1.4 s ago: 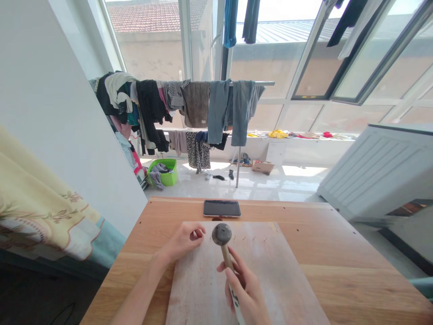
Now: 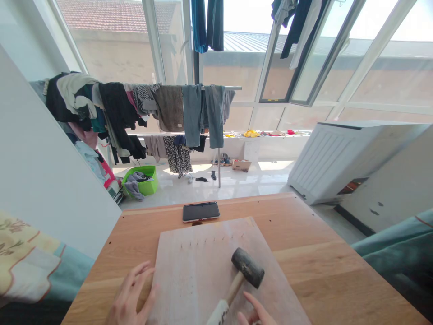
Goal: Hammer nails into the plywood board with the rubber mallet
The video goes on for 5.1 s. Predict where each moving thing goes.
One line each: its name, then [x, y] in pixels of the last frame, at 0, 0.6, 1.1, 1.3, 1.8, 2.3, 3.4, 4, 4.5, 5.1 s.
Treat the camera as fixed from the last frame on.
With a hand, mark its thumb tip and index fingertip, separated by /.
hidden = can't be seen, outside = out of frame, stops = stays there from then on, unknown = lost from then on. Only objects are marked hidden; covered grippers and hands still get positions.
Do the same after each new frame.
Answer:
plywood board: [216, 275] [272, 275] [315, 273] [292, 273] [228, 275] stops
bunch of metal nails: hidden hidden hidden hidden hidden hidden [219, 247] [220, 248] [206, 260] [198, 266]
left hand: [151, 287]/[154, 272] outside/[235, 314] [283, 319]/[277, 291] [245, 308]/[247, 294] [194, 258]/[194, 247] [203, 247]/[206, 245] [218, 238]/[220, 236] [203, 243]/[205, 243] [201, 244]/[207, 247] [194, 250]/[199, 249]

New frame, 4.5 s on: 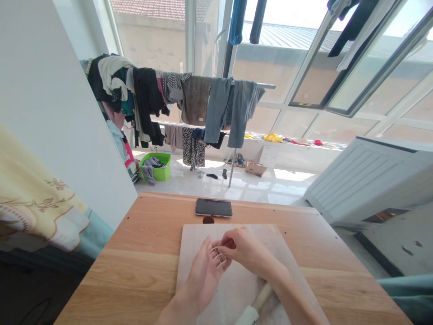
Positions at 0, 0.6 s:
bunch of metal nails: [217, 255] [209, 260]

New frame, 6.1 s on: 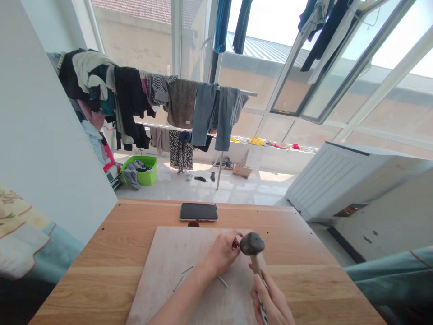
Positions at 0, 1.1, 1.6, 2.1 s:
left hand: [239, 251]/[247, 242] [231, 263]/[239, 258] [230, 246]/[236, 245] [228, 250]/[234, 246]

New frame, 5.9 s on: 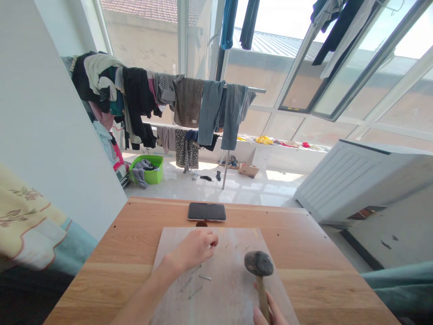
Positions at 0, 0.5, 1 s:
left hand: [210, 249]/[214, 251] [215, 246]/[221, 249] [215, 248]/[222, 239]

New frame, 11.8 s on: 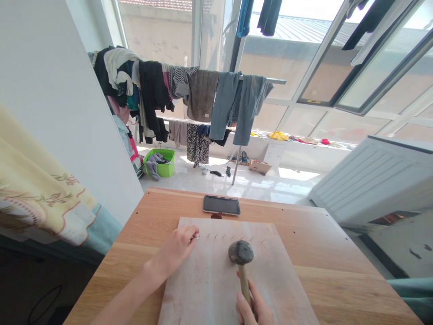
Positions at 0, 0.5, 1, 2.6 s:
rubber mallet: hidden hidden [235, 271] [271, 290]
metal nail: [196, 236] [200, 233] [199, 233] [216, 234]
left hand: [191, 240]/[199, 240] [200, 236]/[205, 230] [199, 236]/[201, 232] unknown

